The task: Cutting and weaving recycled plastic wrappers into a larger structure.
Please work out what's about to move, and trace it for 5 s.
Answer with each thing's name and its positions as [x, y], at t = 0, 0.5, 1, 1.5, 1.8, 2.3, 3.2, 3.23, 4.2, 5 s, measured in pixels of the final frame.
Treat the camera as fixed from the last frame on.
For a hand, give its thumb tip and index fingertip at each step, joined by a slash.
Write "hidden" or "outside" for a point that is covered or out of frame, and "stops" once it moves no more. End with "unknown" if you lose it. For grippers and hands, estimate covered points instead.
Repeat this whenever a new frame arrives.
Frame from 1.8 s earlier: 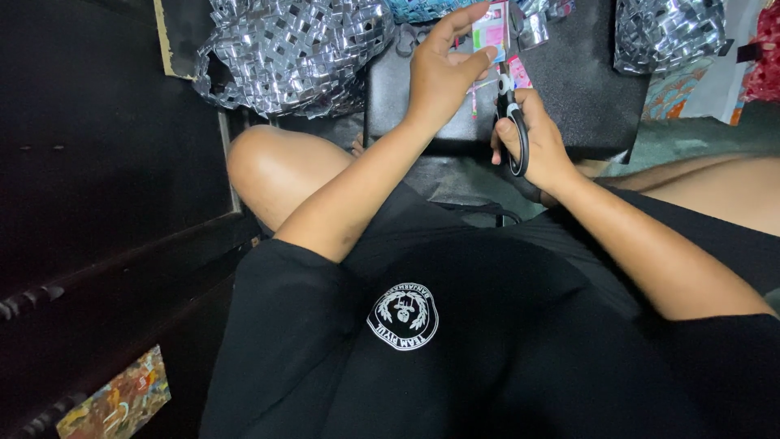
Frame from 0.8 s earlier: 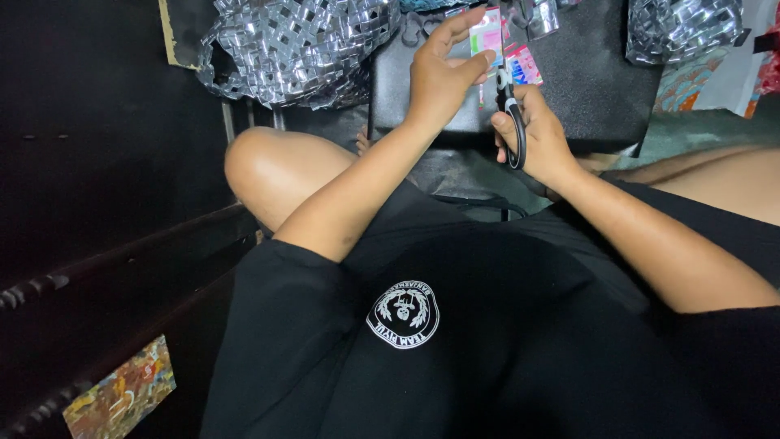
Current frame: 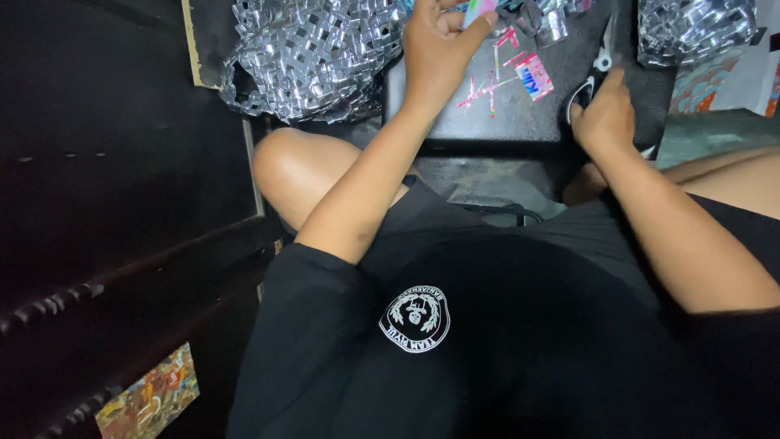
black and white scissors: [602, 67] [592, 51] [609, 70] stops
pink and green wrapper piece: [480, 11] [503, 20] hidden hidden hidden hidden hidden hidden hidden hidden
pink wrapper piece with blue Klin logo: [533, 77] [533, 77] [533, 77] [533, 77] [533, 77] [527, 65] [512, 55] [511, 55] [518, 36] [533, 20]
left hand: [487, 23]/outside [493, 37]/[491, 13] [476, 38]/[462, 2] [490, 99]/[480, 90] [493, 97]/[478, 94] [483, 115]/[471, 110] [507, 58]/[502, 56] [506, 56]/[501, 56] [520, 44]/[500, 46] [513, 18]/[513, 23]
right hand: [578, 106]/[618, 70] [564, 76]/[582, 61] outside outside outside [526, 82]/[551, 76] [513, 69]/[512, 64] [512, 68]/[513, 66] [521, 52]/[521, 44] [549, 17]/[545, 17]

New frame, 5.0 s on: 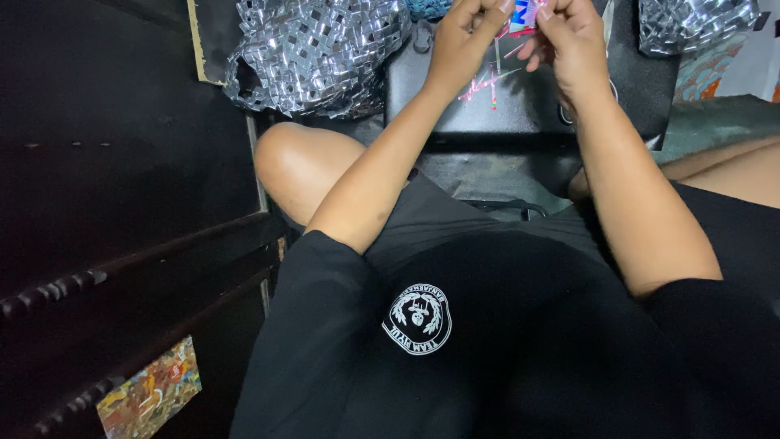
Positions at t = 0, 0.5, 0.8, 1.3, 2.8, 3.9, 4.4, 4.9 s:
black and white scissors: [606, 73] [606, 73] [606, 73] [606, 73] [606, 73] [606, 73] [592, 62] [582, 69]
pink wrapper piece with blue Klin logo: [523, 15] [522, 16] [514, 19] [519, 19] [520, 16] [490, 31] [494, 34] [499, 47]
left hand: [504, 13]/[506, 18] [501, 21]/[505, 10] [507, 26]/[499, 16] [498, 16]/outside [508, 29]/[513, 16] [501, 25]/[516, 11] [507, 37]/[521, 25] [510, 56]/[526, 44]
right hand: [542, 12]/[538, 12] [540, 13]/[536, 11] [530, 21]/[528, 18] [523, 32]/[519, 6] [512, 44]/[508, 40] [505, 73]/[492, 58] [568, 89]/[614, 62] [584, 101]/[600, 81]

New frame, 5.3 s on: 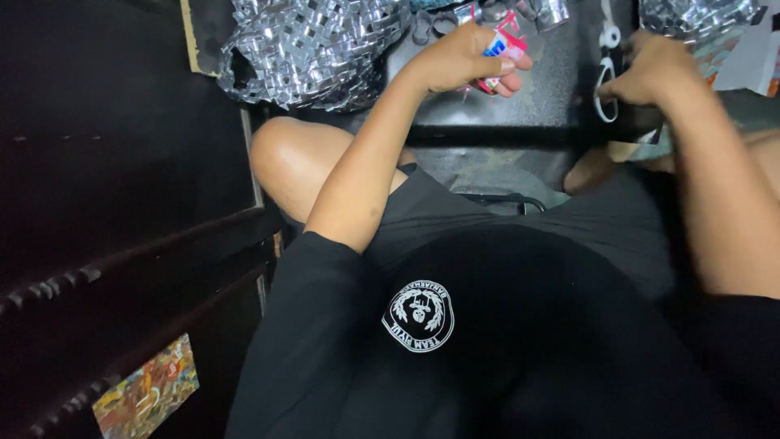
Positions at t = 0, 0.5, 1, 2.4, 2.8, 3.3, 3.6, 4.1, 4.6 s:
black and white scissors: [609, 46] [562, 95] [551, 102] [548, 105] [546, 105] [545, 104] [544, 104] [570, 69] [592, 64]
pink wrapper piece with blue Klin logo: [501, 54] [497, 63] [495, 68] [496, 73] [497, 76] [496, 76] [500, 80] [500, 60] [508, 20]
left hand: [508, 68]/[522, 64] [499, 83]/[514, 78] [499, 90]/[514, 85] [501, 95]/[516, 90] [501, 98]/[515, 94] [499, 99]/[515, 96] [504, 103]/[518, 99] [508, 76]/[521, 73] [517, 46]/[536, 23]
right hand: [607, 96]/[631, 50] [554, 140]/[555, 99] [549, 144]/[549, 105] [543, 143]/[547, 114] [541, 142]/[545, 115] [541, 143]/[544, 114] [537, 142]/[543, 117] [553, 106]/[576, 71] [602, 101]/[616, 76]

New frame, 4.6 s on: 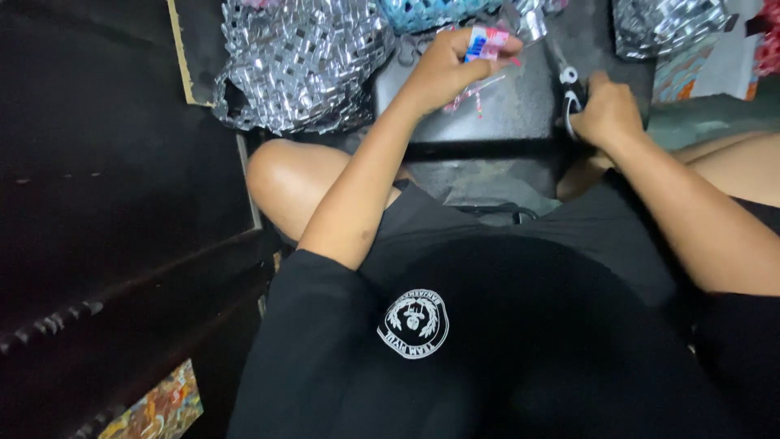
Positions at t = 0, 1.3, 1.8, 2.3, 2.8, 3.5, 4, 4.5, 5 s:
black and white scissors: [569, 80] [566, 54] [566, 54] [566, 54] [566, 54] [561, 73] [563, 83] [630, 60] [578, 93]
pink wrapper piece with blue Klin logo: [486, 45] [505, 88] [536, 99] [521, 68] [515, 73] [510, 61] [504, 62] [505, 69] [505, 74]
left hand: [497, 68]/[513, 47] [511, 120]/[518, 102] [541, 125]/[554, 111] [536, 91]/[548, 64] [526, 71]/[544, 55] [521, 64]/[536, 48] [512, 67]/[528, 55] [510, 75]/[528, 70] [514, 86]/[528, 87]
right hand: [583, 113]/[594, 90] [528, 86]/[533, 89] [542, 96]/[537, 109] [529, 90]/[521, 100] [522, 93]/[520, 110] [552, 117]/[580, 87] [564, 119]/[587, 105] [617, 117]/[631, 47] [581, 137]/[570, 94]

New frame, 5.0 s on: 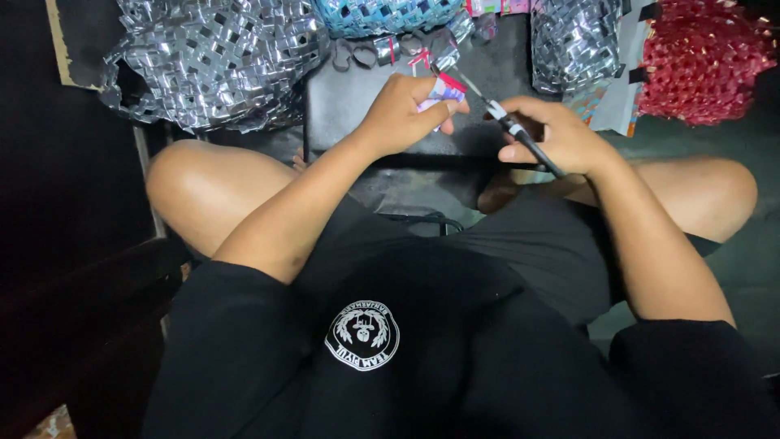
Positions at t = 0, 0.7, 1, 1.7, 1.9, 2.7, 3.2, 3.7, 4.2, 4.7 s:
black and white scissors: [507, 121] [496, 126] stops
left hand: [451, 107]/[463, 109] [448, 114]/[459, 118] [451, 115]/[456, 120] [448, 113]/[460, 116] [449, 115]/[459, 120] [450, 115]/[460, 120] [450, 115]/[459, 122] [450, 122]/[459, 130] [448, 124]/[456, 132] [448, 118]/[456, 125]
right hand: [505, 160]/[496, 120] [499, 165]/[491, 132] stops

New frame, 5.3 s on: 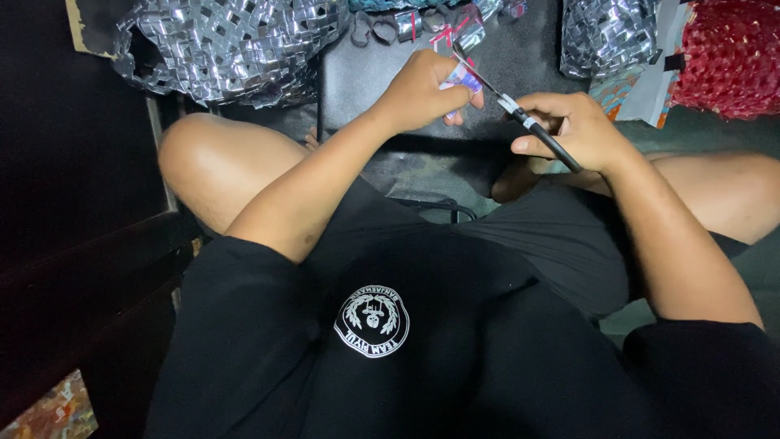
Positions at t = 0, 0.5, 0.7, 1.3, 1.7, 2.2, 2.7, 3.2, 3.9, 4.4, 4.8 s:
black and white scissors: [516, 111] [514, 110] [513, 105] [530, 72] [525, 70] [523, 54] [523, 54] [523, 54] [524, 72] [528, 84] [497, 76]
pink wrapper piece with blue Klin logo: [463, 79] [462, 79] [463, 76] [469, 96] [472, 108] [468, 84] [470, 81] [471, 52] [468, 30] [454, 24] [454, 23]
left hand: [465, 98]/[475, 106] [465, 96]/[473, 106] [465, 96]/[475, 106] [474, 121]/[447, 126] [471, 124]/[460, 115] [470, 99]/[476, 95] [471, 97]/[465, 83] [461, 67]/[446, 47] [457, 58]/[464, 12] [450, 52]/[452, 5] [448, 49]/[449, 7]
right hand: [517, 151]/[511, 118] [515, 150]/[512, 115] [514, 147]/[512, 111] [532, 119]/[555, 77] [516, 117]/[541, 87] [508, 72]/[498, 75] [487, 86]/[489, 84] [499, 80]/[488, 51] [521, 116]/[539, 83] [515, 123]/[534, 111] [487, 100]/[488, 80]

